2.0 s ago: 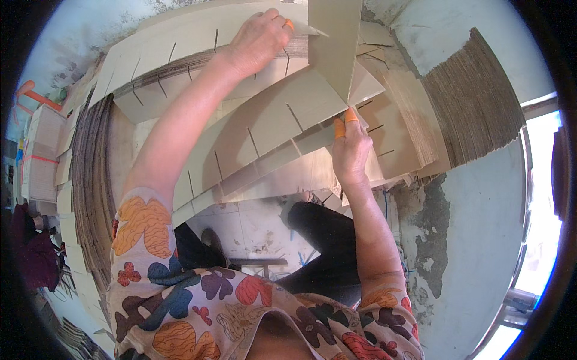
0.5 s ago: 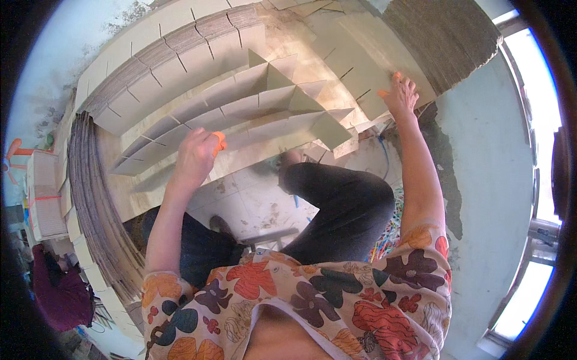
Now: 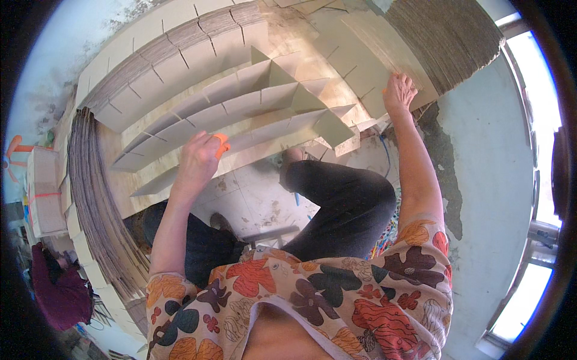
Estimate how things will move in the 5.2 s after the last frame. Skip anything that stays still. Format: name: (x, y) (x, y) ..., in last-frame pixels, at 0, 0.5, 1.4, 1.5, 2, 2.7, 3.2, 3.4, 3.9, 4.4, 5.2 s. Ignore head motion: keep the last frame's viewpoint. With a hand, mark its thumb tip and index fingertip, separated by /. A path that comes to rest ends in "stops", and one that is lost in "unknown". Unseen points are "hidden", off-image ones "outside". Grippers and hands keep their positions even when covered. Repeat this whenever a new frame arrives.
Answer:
long slotted cardboard strip: (243, 141) (242, 142) (237, 143) (232, 143) (227, 149) (199, 162) (210, 157) (210, 157) (210, 157) (210, 157) (200, 168)
long slotted cardboard strip: (212, 94) (212, 94) (212, 94) (212, 94) (212, 94) (212, 94) (212, 94) (173, 111) (173, 110) (173, 108) (184, 96)
short slotted cardboard sheet: (365, 61) (367, 57) (364, 51) (361, 49) (341, 78) (285, 80) (286, 81) (280, 80) (279, 84) (274, 91) (267, 93)
short slotted cardboard sheet: hidden hidden hidden hidden (283, 81) hidden hidden hidden hidden (270, 84) (270, 84)
left hand: (225, 149)/(222, 141) (227, 147)/(225, 140) (234, 144)/(230, 136) (231, 144)/(227, 134) (233, 141)/(227, 133) (250, 136)/(244, 128) (219, 87)/(210, 86) (206, 86)/(202, 84) (207, 84)/(204, 83) (209, 82)/(205, 81) (252, 138)/(245, 136)
right hand: (385, 89)/(395, 77) (385, 83)/(392, 75) (382, 80)/(388, 66) (391, 66)/(404, 54) (369, 91)/(370, 92) (318, 93)/(316, 60) (318, 98)/(316, 69) (315, 100)/(312, 72) (314, 105)/(308, 82) (294, 99)/(282, 80) (299, 114)/(291, 101)

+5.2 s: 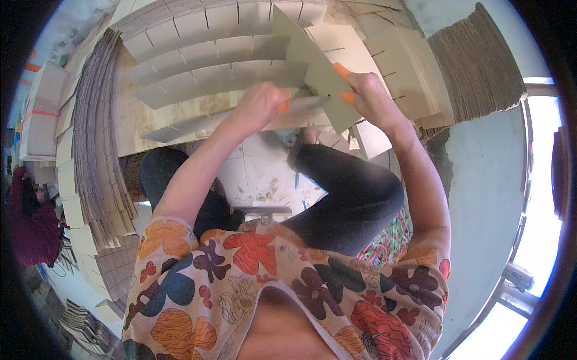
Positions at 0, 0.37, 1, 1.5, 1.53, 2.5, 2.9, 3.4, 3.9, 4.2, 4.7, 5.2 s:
long slotted cardboard strip: (225, 119) (226, 117) (221, 119) (217, 121) (217, 121) (237, 113) (224, 122) (209, 125) stops
short slotted cardboard sheet: (317, 67) (318, 67) (306, 80) stops
short slotted cardboard sheet: (352, 58) (352, 58) (352, 58) (360, 87) (361, 88) (360, 57) (294, 66) (290, 61) (286, 64) (279, 68) (278, 71) (280, 87)
left hand: (287, 105)/(280, 101) (288, 102)/(279, 99) (294, 105)/(287, 89) (316, 90)/(313, 63) (315, 89)/(312, 62) (251, 113)/(245, 104) (251, 112)/(248, 112) (261, 109)/(256, 104) (262, 103)/(258, 98) (260, 100)/(256, 97) (261, 103)/(257, 99) (264, 109)/(259, 95)
right hand: (343, 95)/(339, 81) (346, 102)/(345, 92) (373, 72)/(390, 58) (378, 92)/(380, 93) (378, 92)/(380, 93) (390, 51)/(400, 45) (320, 53)/(324, 28) (311, 54)/(311, 31) (293, 54)/(289, 37) (300, 68)/(300, 62) (304, 84)/(301, 74) (358, 65)/(365, 55)

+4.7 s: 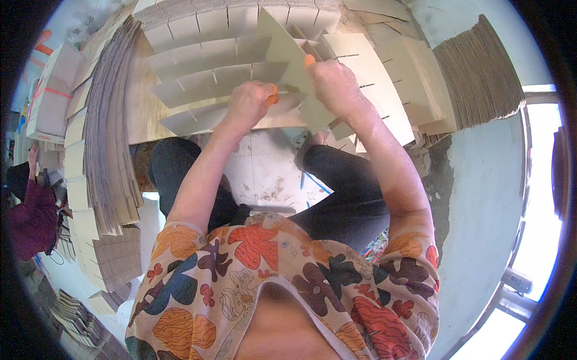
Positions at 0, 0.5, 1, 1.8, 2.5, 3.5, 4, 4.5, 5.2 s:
long slotted cardboard strip: (227, 113) (228, 113) (233, 115) (238, 115) (236, 114) (238, 114) (253, 110) (250, 111) (226, 116)
short slotted cardboard sheet: (296, 70) (279, 59) (279, 59) (279, 59) (279, 59) (279, 59) (279, 59) (279, 59) hidden
short slotted cardboard sheet: (371, 83) (371, 83) (372, 93) (333, 70) (271, 67) (259, 85) stops
short slotted cardboard sheet: hidden hidden hidden hidden (370, 76) (370, 76) (356, 67) (391, 46) (230, 70)
left hand: (277, 100)/(272, 95) (279, 106)/(275, 92) (287, 109)/(283, 85) (241, 113)/(238, 104) (239, 103)/(240, 98) (241, 103)/(242, 98) (240, 104)/(242, 97) (239, 106)/(238, 95) (215, 110)/(213, 104)
right hand: (319, 84)/(316, 74) (368, 70)/(375, 61) (394, 100)/(395, 102) (369, 58)/(377, 41) (296, 57)/(300, 40) (267, 91)/(267, 81) (378, 81)/(399, 64) (413, 71)/(419, 64) (257, 70)/(253, 47)

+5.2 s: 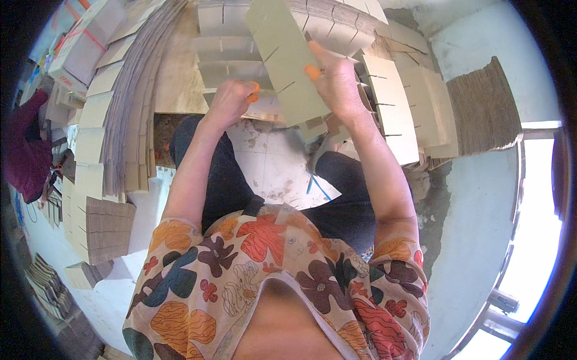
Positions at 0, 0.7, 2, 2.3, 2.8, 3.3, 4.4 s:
long slotted cardboard strip: (263, 105) (261, 102) (262, 102) (280, 107) (289, 108) (290, 108) (260, 103)
short slotted cardboard sheet: (288, 61) (281, 59) (268, 78) (264, 82) stops
short slotted cardboard sheet: (392, 106) (392, 106) (392, 106) (392, 106) (391, 109) (393, 113) (385, 64)
left hand: (254, 97)/(253, 91) (256, 95)/(254, 89) (258, 97)/(257, 91) (254, 97)/(254, 90) (252, 96)/(253, 89) (251, 95)/(252, 88) (221, 98)/(215, 81)
right hand: (309, 68)/(311, 48) (301, 68)/(303, 59) (277, 91)/(278, 85) (305, 79)/(308, 70) (400, 119)/(408, 118) (410, 120)/(409, 121) (411, 71)/(419, 63)

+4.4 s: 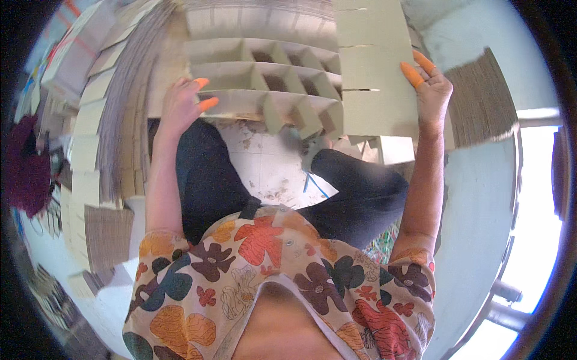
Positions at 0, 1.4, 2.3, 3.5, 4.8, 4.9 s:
long slotted cardboard strip: (252, 103) (220, 100) (257, 102) (311, 77) (123, 78) hidden
short slotted cardboard sheet: (377, 58) (221, 71) (238, 81) hidden hidden hidden
short slotted cardboard sheet: (395, 148) (395, 148) (395, 148) (424, 101) (421, 66) (424, 56)
left hand: (214, 100)/(207, 83) (217, 95)/(215, 89) (233, 98)/(237, 57) (255, 58)/(253, 50) (179, 46)/(164, 31) (227, 29)/(217, 16)
right hand: (403, 65)/(411, 56) (228, 61)/(230, 57) (243, 82)/(259, 81) (431, 118)/(430, 122) (433, 95)/(437, 89) (433, 91)/(436, 87)

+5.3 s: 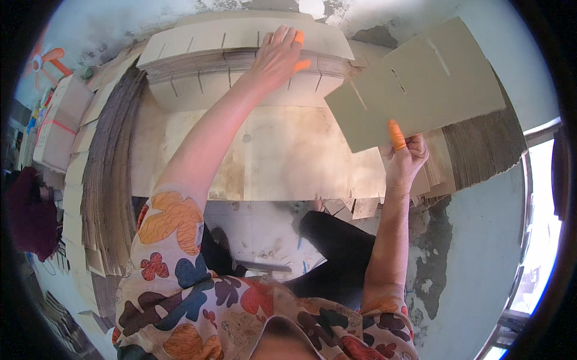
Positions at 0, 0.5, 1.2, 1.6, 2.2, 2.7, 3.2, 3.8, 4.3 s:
short slotted cardboard sheet: (415, 88) (385, 96) (397, 93) (396, 93) (388, 90) (379, 86) (386, 82) (376, 87) (370, 86)
long slotted cardboard strip: (243, 34) (247, 38) (246, 83) (252, 98) (273, 134) (278, 135) (274, 151) (280, 164) (286, 163)
long slotted cardboard strip: hidden hidden (254, 34) (254, 34) (254, 34) (253, 34) (265, 81) (284, 129) (292, 124)
left hand: (301, 57)/(295, 42) (300, 42)/(296, 42) (301, 87)/(305, 83) (302, 105)/(307, 98) (332, 107)/(329, 88) (295, 44)/(298, 39) (320, 101)/(325, 94) (333, 76)/(322, 54) (302, 48)/(298, 45)
right hand: (397, 128)/(396, 131) (381, 127)/(384, 139) (384, 137)/(375, 124) (381, 136)/(372, 123) (365, 134)/(358, 127) (357, 134)/(351, 124) (352, 130)/(352, 126) (365, 134)/(363, 129) (360, 134)/(357, 130)

